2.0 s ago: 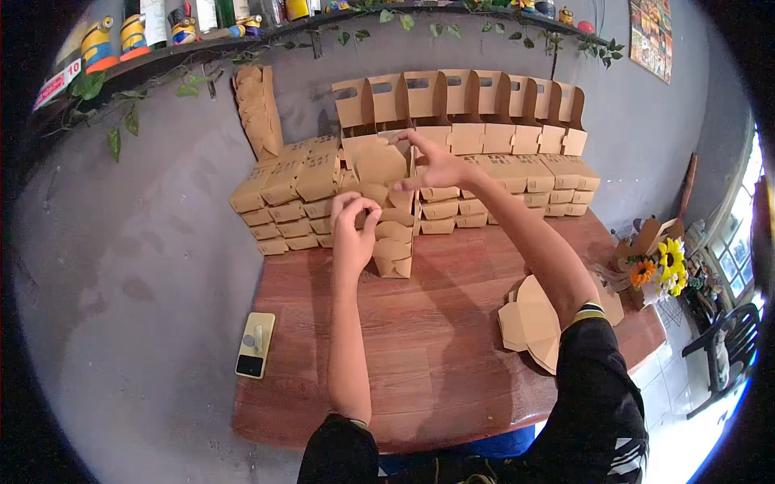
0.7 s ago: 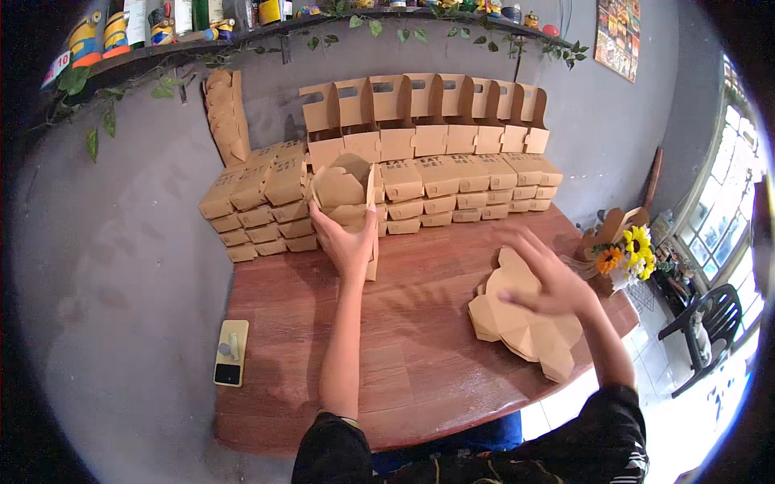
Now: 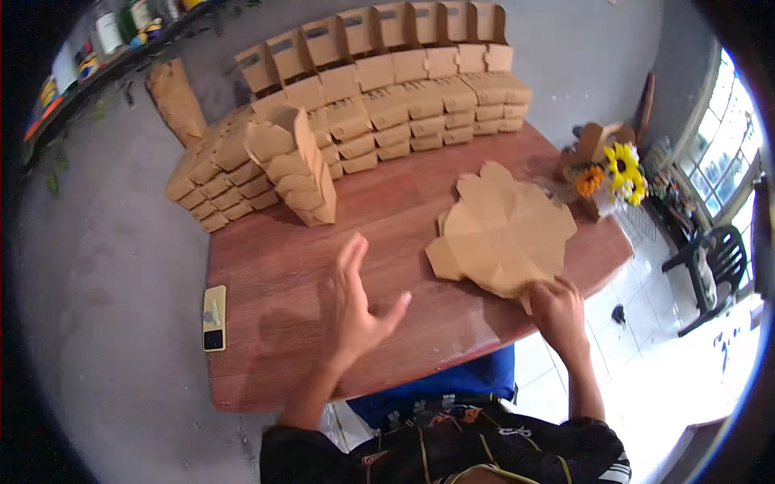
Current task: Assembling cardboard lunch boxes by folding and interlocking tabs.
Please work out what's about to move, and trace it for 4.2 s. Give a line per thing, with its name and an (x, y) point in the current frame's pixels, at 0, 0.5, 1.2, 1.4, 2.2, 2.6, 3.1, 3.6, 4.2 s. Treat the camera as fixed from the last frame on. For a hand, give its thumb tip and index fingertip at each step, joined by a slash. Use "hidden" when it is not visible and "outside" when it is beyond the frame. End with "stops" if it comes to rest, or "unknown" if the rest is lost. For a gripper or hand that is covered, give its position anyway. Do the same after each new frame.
brown fold-up cardboard lunch box: (503, 234) (531, 236) (638, 218) (625, 214) (366, 305) (378, 309) (353, 317) (350, 314) (360, 332)
pile of flat cardboard blanks: (503, 240) (479, 336) (492, 240) (462, 219) (505, 236) stops
left hand: (400, 292)/(354, 239) (470, 362)/(453, 294) (483, 285)/(475, 243) (483, 263)/(479, 230) (376, 350)/(382, 321) (375, 367)/(374, 336) (353, 337)/(344, 315) (370, 345)/(352, 323) (381, 355)/(361, 323)
right hand: (535, 296)/(532, 292) (548, 270)/(530, 269) (663, 289)/(673, 276) (638, 268)/(630, 239) (463, 300)/(440, 271) (383, 365)/(369, 323) (385, 346)/(393, 341) (383, 340)/(393, 336) (384, 292)/(379, 254)

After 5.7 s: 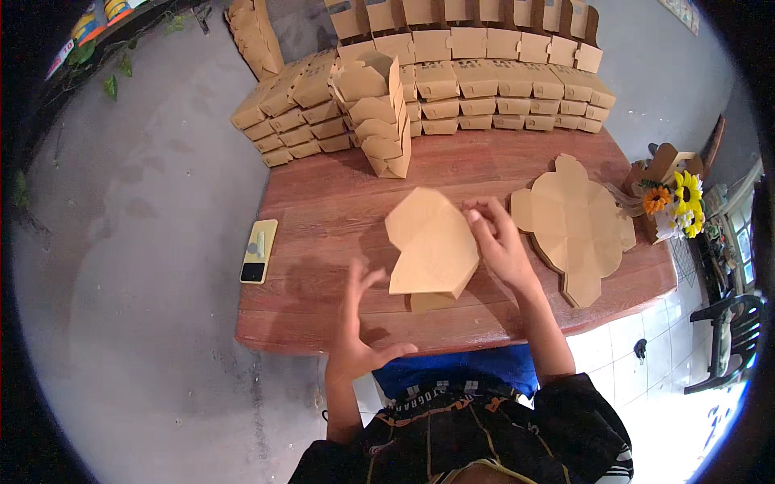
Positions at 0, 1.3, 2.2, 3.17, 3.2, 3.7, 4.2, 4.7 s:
brown fold-up cardboard lunch box: (432, 248) (406, 285) (414, 278) (398, 73) (390, 56) (363, 27) (362, 53) (364, 64)
left hand: (415, 348)/(359, 263) (401, 291)/(374, 251) (420, 300)/(397, 268) (376, 83)/(407, 31) (373, 51)/outside (357, 83)/(350, 75) stops
right hand: (470, 211)/(467, 202) (447, 308)/(429, 286) (440, 287)/(447, 286) (419, 113)/outside (411, 83)/outside (365, 30)/outside (369, 75)/(375, 23) (373, 84)/(373, 47)

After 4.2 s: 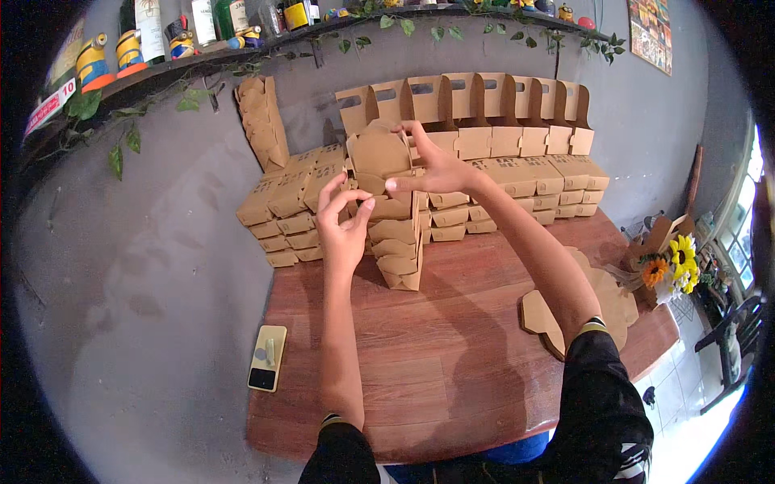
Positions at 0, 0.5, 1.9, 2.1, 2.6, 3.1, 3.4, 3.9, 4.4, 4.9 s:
stack of nested cardboard boxes: (395, 238) (395, 238) (324, 150) (293, 120) (295, 113) (310, 93) (302, 98) (288, 98) (284, 105) (284, 106)
brown fold-up cardboard lunch box: (381, 163) (384, 176) (324, 79) (301, 52) (315, 58) (326, 64) (311, 71) (287, 74) (280, 81) (281, 81)
left hand: (372, 200)/(368, 196) (376, 198)/(370, 195) (340, 197)/(281, 162) (305, 162)/(258, 127) (303, 141)/(268, 117) (299, 154)/(272, 127) (306, 152)/(279, 129) (316, 135)/(279, 129) (312, 132)/(273, 131) (307, 118)/(266, 116)
right hand: (389, 189)/(393, 129) (394, 200)/(391, 157) (546, 447)/(575, 390) (518, 429)/(541, 371) (473, 363)/(484, 315) (311, 107)/(342, 67) (306, 97)/(323, 71) (293, 91)/(297, 65) (295, 110)/(295, 89) (302, 110)/(302, 80)

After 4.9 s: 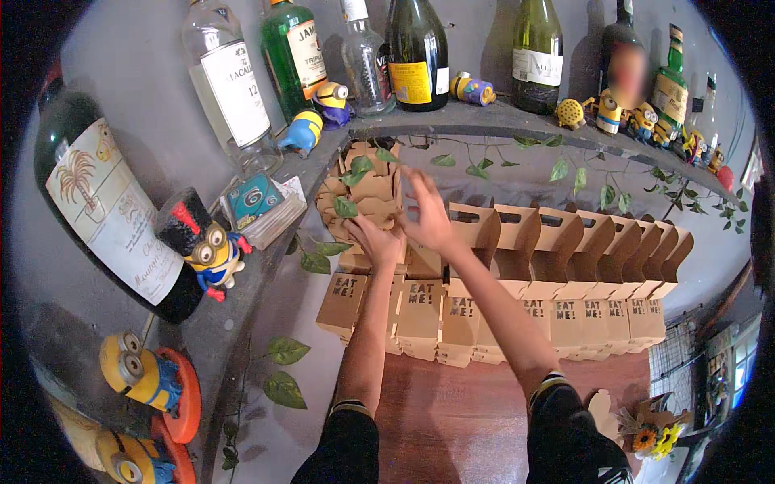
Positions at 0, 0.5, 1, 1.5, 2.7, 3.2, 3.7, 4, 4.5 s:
left hand: (403, 209)/(350, 196) (349, 220)/(314, 213) (357, 227)/(324, 210) (401, 193)/(400, 158) (360, 347)/(341, 336) (339, 260)/(322, 242) (345, 254)/(336, 242) (347, 446)/(339, 439) outside/(405, 481)
right hand: (401, 209)/(405, 165) (384, 252)/(416, 201) (383, 244)/(409, 211) (372, 242)/(409, 199) (411, 334)/(444, 298) (464, 477)/(477, 460) outside/(500, 473) outside (486, 474)/(487, 464)

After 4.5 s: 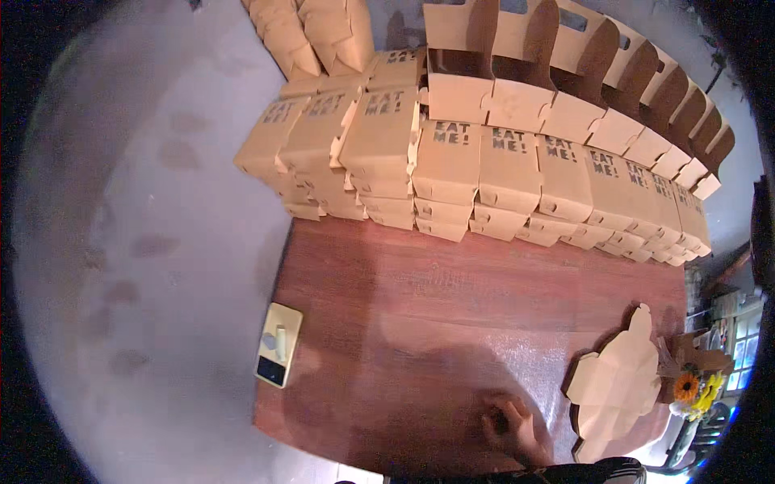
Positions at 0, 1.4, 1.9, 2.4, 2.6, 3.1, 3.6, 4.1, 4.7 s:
brown fold-up cardboard lunch box: (618, 382) (643, 430) (509, 408) (519, 470) (499, 481) (495, 468) outside outside outside
left hand: (405, 424)/(384, 417) (381, 447)/(374, 443) outside (451, 467)/(458, 460) (406, 476)/(414, 439) (424, 463)/(433, 415) outside/(475, 461) (467, 483)/(469, 460) outside/(469, 481)
right hand: (488, 417)/(490, 403) (626, 442)/(632, 427) (548, 426)/(529, 410) (531, 483)/(565, 430) outside/(549, 472) outside outside (490, 483)/(499, 482) outside

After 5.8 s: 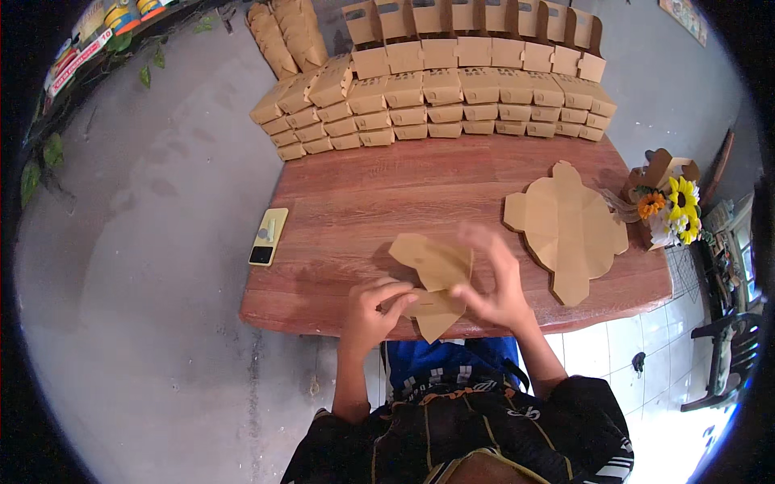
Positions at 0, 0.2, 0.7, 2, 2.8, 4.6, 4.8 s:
brown fold-up cardboard lunch box: (434, 284) (430, 294) (424, 284) (420, 262) (410, 158) (493, 152) (493, 152)
flat cardboard box blank: (567, 229) (567, 229) (567, 229) (567, 229) (567, 229) (576, 244) (564, 202)
left hand: (411, 297)/(407, 289) (410, 287)/(405, 271) (411, 288)/(402, 260) (415, 278)/(414, 261) (405, 244)/(376, 196) (561, 296)/(563, 289) (536, 242)/(531, 225)
right hand: (456, 277)/(462, 238) (452, 295)/(445, 274) (462, 287)/(451, 276) (443, 278)/(458, 278) (412, 188)/(438, 154) unknown

